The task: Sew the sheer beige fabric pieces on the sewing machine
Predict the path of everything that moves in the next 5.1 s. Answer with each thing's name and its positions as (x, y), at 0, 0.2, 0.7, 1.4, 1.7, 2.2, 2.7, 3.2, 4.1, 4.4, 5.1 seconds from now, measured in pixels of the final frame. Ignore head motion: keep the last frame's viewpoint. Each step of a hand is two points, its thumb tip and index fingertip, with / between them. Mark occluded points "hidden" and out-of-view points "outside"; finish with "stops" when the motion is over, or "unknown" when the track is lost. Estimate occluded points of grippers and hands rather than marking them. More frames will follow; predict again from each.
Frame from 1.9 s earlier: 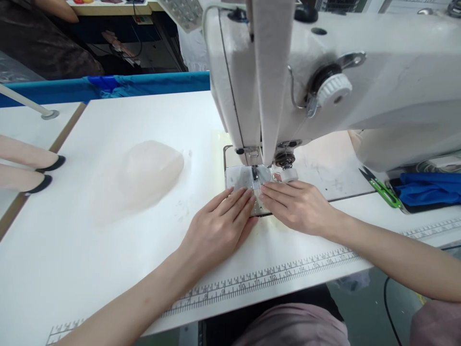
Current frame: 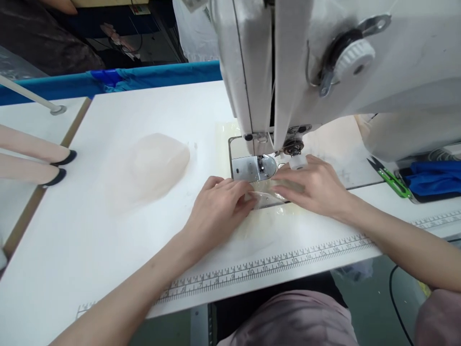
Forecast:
sheer beige fabric piece with seam: (262, 195) (260, 202) (255, 201) (256, 197) (253, 202) (252, 206) (252, 205) (253, 206) (253, 207) (252, 208) (250, 209)
left hand: (254, 196)/(250, 194) (249, 194)/(249, 195) (244, 193)/(251, 185) (262, 202)/(252, 194) (257, 197)/(260, 193) (258, 198)/(257, 197) (255, 197)/(255, 199) (257, 199)/(254, 204) (256, 200)/(252, 203) (257, 200)/(253, 204) (252, 201)/(259, 201)
right hand: (272, 188)/(272, 182) (268, 210)/(271, 203) (262, 208)/(266, 202) (268, 199)/(268, 188) (268, 198)/(267, 194) (268, 199)/(265, 192) (267, 200)/(262, 192) (266, 199)/(262, 192) (268, 198)/(265, 200) stops

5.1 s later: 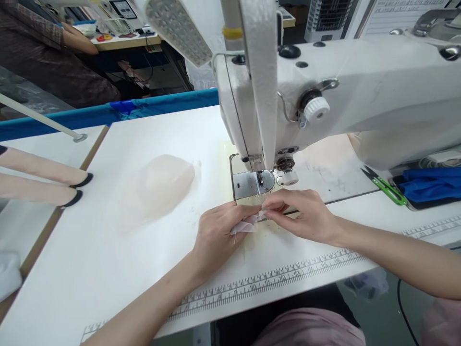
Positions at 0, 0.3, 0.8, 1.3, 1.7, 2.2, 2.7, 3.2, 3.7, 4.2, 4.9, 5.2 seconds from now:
sheer beige fabric piece with seam: (251, 223) (251, 223) (250, 225) (250, 226) (250, 226) (250, 226) (251, 226) (251, 226) (252, 223) (252, 222) (256, 227) (261, 226)
left hand: (253, 215)/(259, 215) (254, 213)/(258, 211) (256, 216)/(254, 219) (256, 215)/(254, 221) (256, 218)/(257, 221) (255, 218)/(256, 223) (255, 218)/(255, 225) (255, 219)/(257, 224) (255, 216)/(267, 210) (254, 215)/(258, 216) (253, 220)/(258, 219) (252, 224)/(260, 224)

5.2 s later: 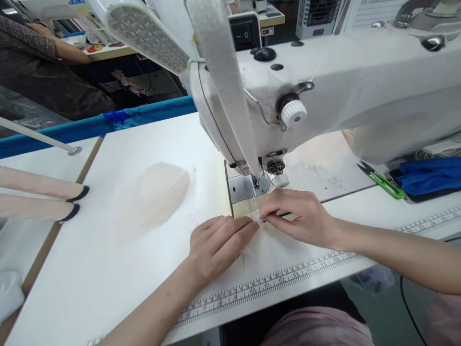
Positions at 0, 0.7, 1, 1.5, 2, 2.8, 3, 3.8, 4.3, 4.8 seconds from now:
sheer beige fabric piece with seam: (256, 231) (255, 229) (255, 229) (252, 233) (251, 235) (253, 205) (259, 208) (260, 202) stops
left hand: (247, 229)/(255, 228) (247, 229)/(256, 228) (248, 230)/(258, 229) (247, 225)/(254, 226) (252, 226)/(253, 225) (255, 211)/(249, 191) (258, 220)/(266, 208) (260, 213)/(260, 194) (260, 208)/(258, 191) (258, 209)/(262, 191)
right hand: (268, 214)/(262, 222) (268, 216)/(262, 224) (269, 217)/(262, 225) (268, 223)/(259, 228) (268, 228)/(262, 234) (267, 199)/(266, 205) (266, 196)/(265, 203) (277, 199)/(267, 196) (275, 198)/(270, 196) (276, 196)/(268, 192)

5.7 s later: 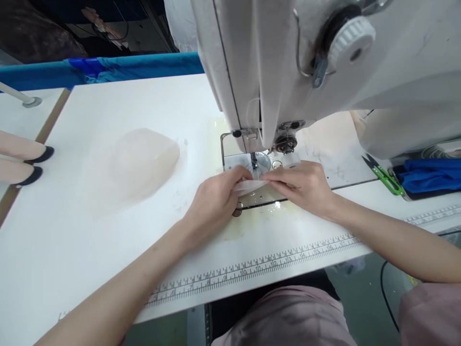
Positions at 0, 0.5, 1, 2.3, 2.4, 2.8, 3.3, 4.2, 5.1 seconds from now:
sheer beige fabric piece with seam: (254, 188) (257, 182) (258, 183) (256, 176) (256, 175) (254, 172) (254, 173) (247, 173) (256, 176)
left hand: (232, 184)/(250, 184) (255, 182)/(246, 197) (251, 204)/(264, 193) (247, 194)/(261, 181) (247, 193)/(260, 181) (245, 190)/(258, 178) (245, 187)/(260, 176) (235, 184)/(249, 176) (240, 190)/(261, 179)
right hand: (269, 178)/(261, 179) (267, 175)/(261, 177) (273, 187)/(269, 195) (265, 186)/(262, 179) (264, 186)/(261, 179) (264, 184)/(261, 176) (264, 181)/(263, 175) (268, 188)/(249, 186) (277, 183)/(264, 183)

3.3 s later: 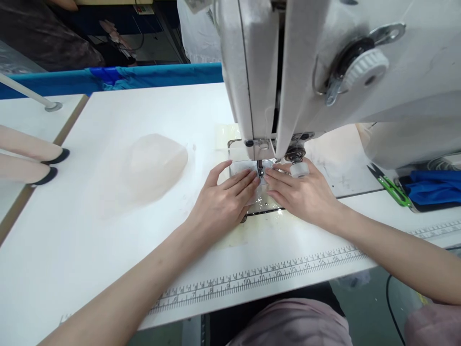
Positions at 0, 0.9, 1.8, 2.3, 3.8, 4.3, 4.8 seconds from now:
left hand: (251, 194)/(266, 183) (241, 190)/(255, 183) (246, 196)/(266, 186) (244, 196)/(264, 185) (242, 199)/(262, 184) (243, 196)/(263, 179) (246, 193)/(263, 179)
right hand: (270, 188)/(268, 182) (274, 196)/(255, 193) (283, 191)/(269, 190) (277, 189)/(273, 185) (288, 191)/(270, 194) (287, 189)/(269, 189) (289, 189)/(267, 191)

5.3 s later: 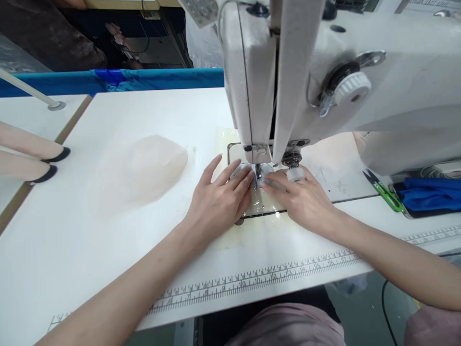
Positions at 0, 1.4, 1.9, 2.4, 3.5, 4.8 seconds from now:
sheer beige fabric piece with seam: (259, 184) (262, 224) (264, 233) (264, 278) (112, 178) (166, 156)
left hand: (250, 190)/(260, 175) (245, 195)/(239, 213) (247, 201)/(234, 213) (239, 224)/(244, 205) (121, 131)/(135, 136) (217, 197)/(215, 191)
right hand: (286, 189)/(264, 186) (275, 232)/(263, 205) (271, 209)/(265, 209) (269, 221)/(259, 211) (148, 174)/(143, 130) (350, 179)/(339, 176)

